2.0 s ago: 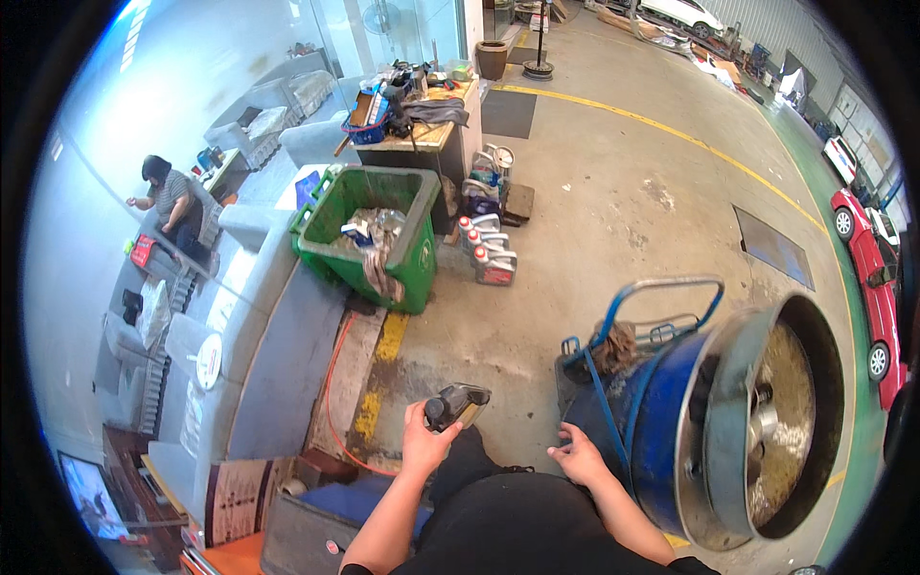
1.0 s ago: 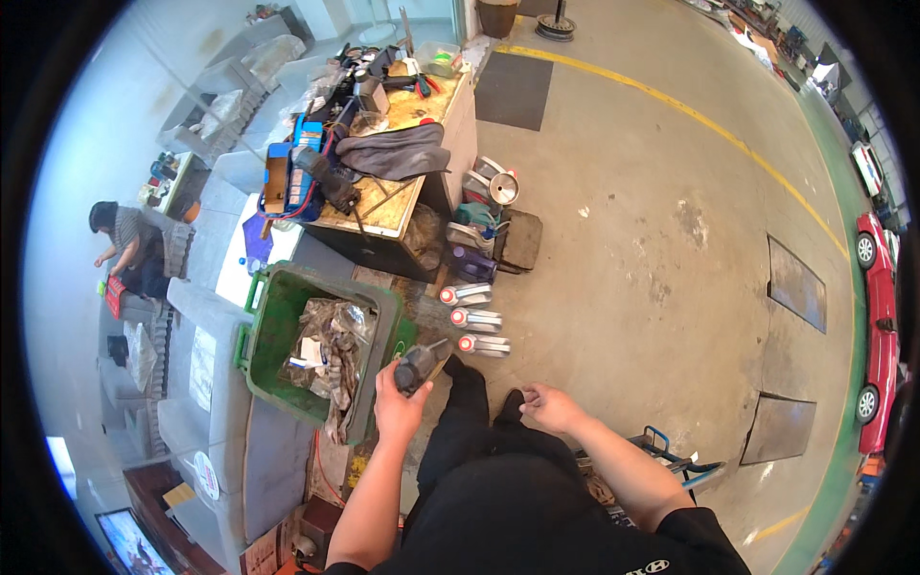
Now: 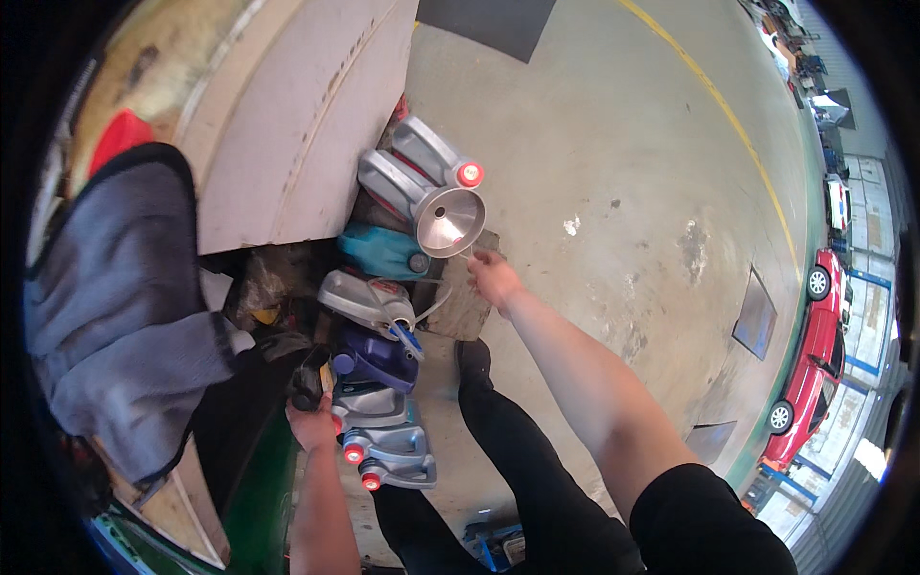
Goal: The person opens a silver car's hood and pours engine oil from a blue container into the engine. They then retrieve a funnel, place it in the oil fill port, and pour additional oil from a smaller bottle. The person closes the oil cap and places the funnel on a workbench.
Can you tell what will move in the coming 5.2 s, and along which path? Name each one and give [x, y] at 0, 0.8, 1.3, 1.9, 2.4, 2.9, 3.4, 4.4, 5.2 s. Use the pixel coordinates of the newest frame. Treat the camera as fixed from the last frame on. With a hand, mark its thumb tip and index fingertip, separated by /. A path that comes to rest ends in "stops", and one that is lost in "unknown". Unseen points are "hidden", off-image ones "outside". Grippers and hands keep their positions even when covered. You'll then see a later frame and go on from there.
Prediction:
metal funnel: [448, 221] [564, 268] [463, 407] outside outside outside outside outside outside
left hand: [327, 394]/[293, 393] [395, 540]/[374, 528] outside outside outside outside outside outside outside
right hand: [468, 258]/[470, 264] [598, 283]/[587, 302] [536, 357]/[532, 328] outside outside outside outside outside outside

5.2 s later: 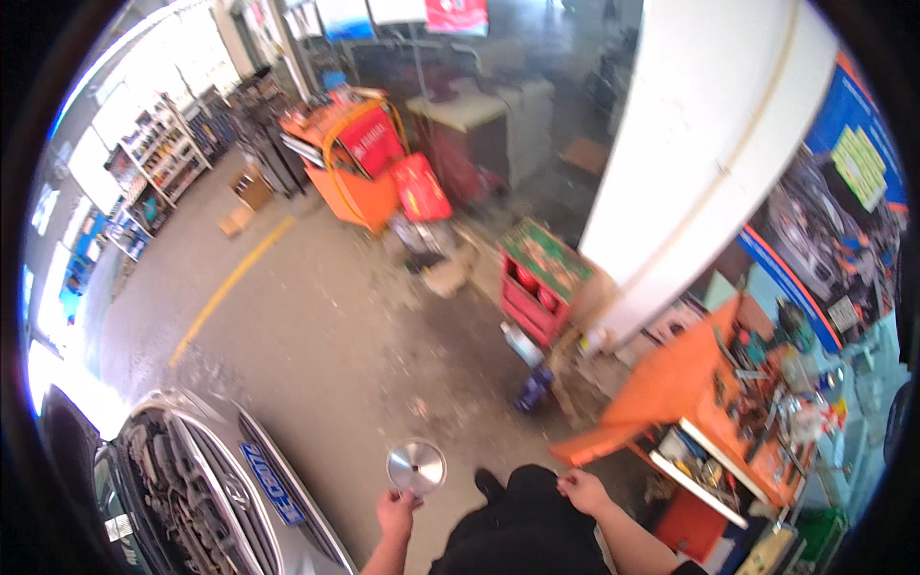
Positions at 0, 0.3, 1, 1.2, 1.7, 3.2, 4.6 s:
metal funnel: [415, 467] [367, 426] [389, 321] [433, 308] [519, 348] [594, 343] [696, 314]
brown cloth rag: [753, 391] [753, 391] [753, 391] [753, 391] [753, 391] [784, 458] [692, 316]
left hand: [409, 489]/[407, 496] [365, 445]/[366, 451] [372, 327]/[374, 327] [410, 314]/[412, 309] [491, 348]/[490, 344] [574, 338]/[568, 335] [661, 322]/[651, 312]
right hand: [560, 483]/[563, 482] [547, 433]/[547, 437] [505, 367]/[509, 372] [584, 414]/[583, 418] [747, 394]/[750, 401] [809, 517]/[811, 501] [682, 342]/[693, 327]

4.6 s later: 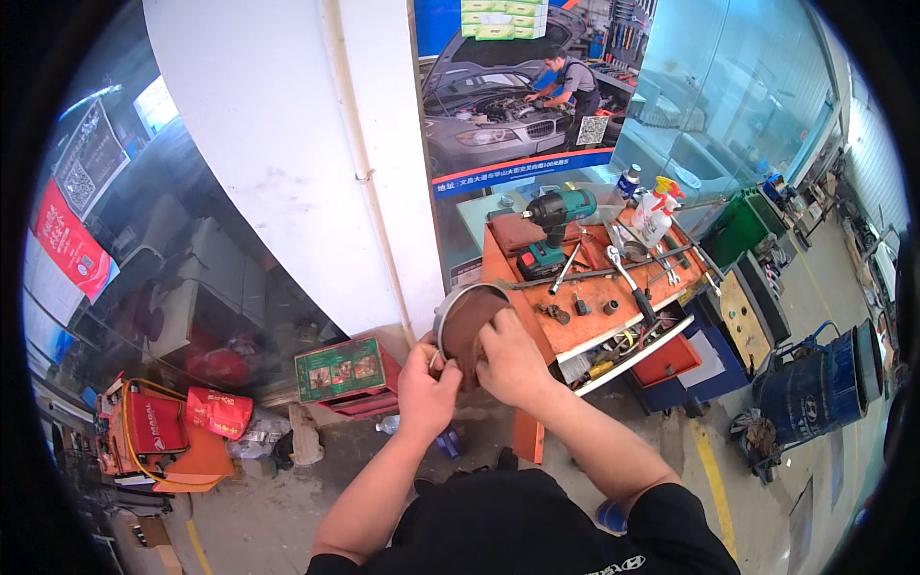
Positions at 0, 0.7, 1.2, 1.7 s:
metal funnel: [470, 322] [465, 307] [455, 302] [412, 320]
brown cloth rag: [469, 331] [464, 312] [456, 307] [535, 359]
left hand: [452, 364]/[436, 369] [441, 349]/[422, 358] [433, 357]/[413, 364] [383, 348]/[370, 352]
right hand: [485, 354]/[480, 334] [473, 345]/[475, 326] [460, 342]/[457, 309] [563, 319]/[541, 302]

